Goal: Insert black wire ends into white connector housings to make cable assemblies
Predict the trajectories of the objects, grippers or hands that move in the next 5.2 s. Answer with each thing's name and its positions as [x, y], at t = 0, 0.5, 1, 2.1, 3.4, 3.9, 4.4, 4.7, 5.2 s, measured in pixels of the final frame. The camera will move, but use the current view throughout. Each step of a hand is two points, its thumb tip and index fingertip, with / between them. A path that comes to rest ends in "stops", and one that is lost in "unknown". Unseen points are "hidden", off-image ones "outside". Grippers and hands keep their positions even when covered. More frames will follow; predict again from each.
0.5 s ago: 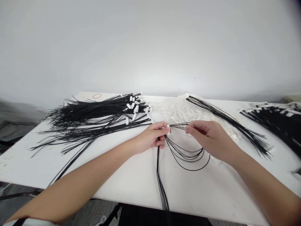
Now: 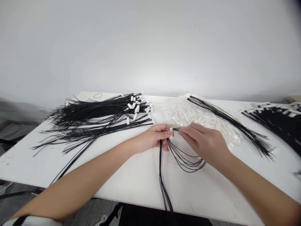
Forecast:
looped bundle of black wires: [182, 156] [178, 154] [173, 146] [183, 155] [182, 154] [182, 154] [181, 155] [181, 154] [177, 153]
right hand: [185, 135]/[182, 133] [181, 145]/[179, 144] [170, 158]/[172, 162] [194, 125]/[193, 124] [189, 137]/[189, 145] [186, 138]/[192, 148] [184, 139]/[187, 147] [183, 140]/[193, 149] [179, 145]/[175, 144]

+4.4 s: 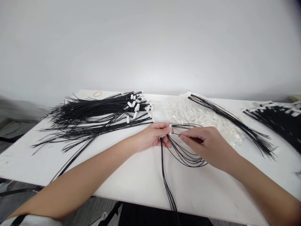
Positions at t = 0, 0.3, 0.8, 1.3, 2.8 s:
looped bundle of black wires: [182, 154] [182, 154] [178, 152] [173, 145] [173, 144]
right hand: [185, 138]/[188, 146] [184, 139]/[194, 148] [180, 144]/[176, 143] [171, 156]/[171, 161] [172, 151]/[168, 154]

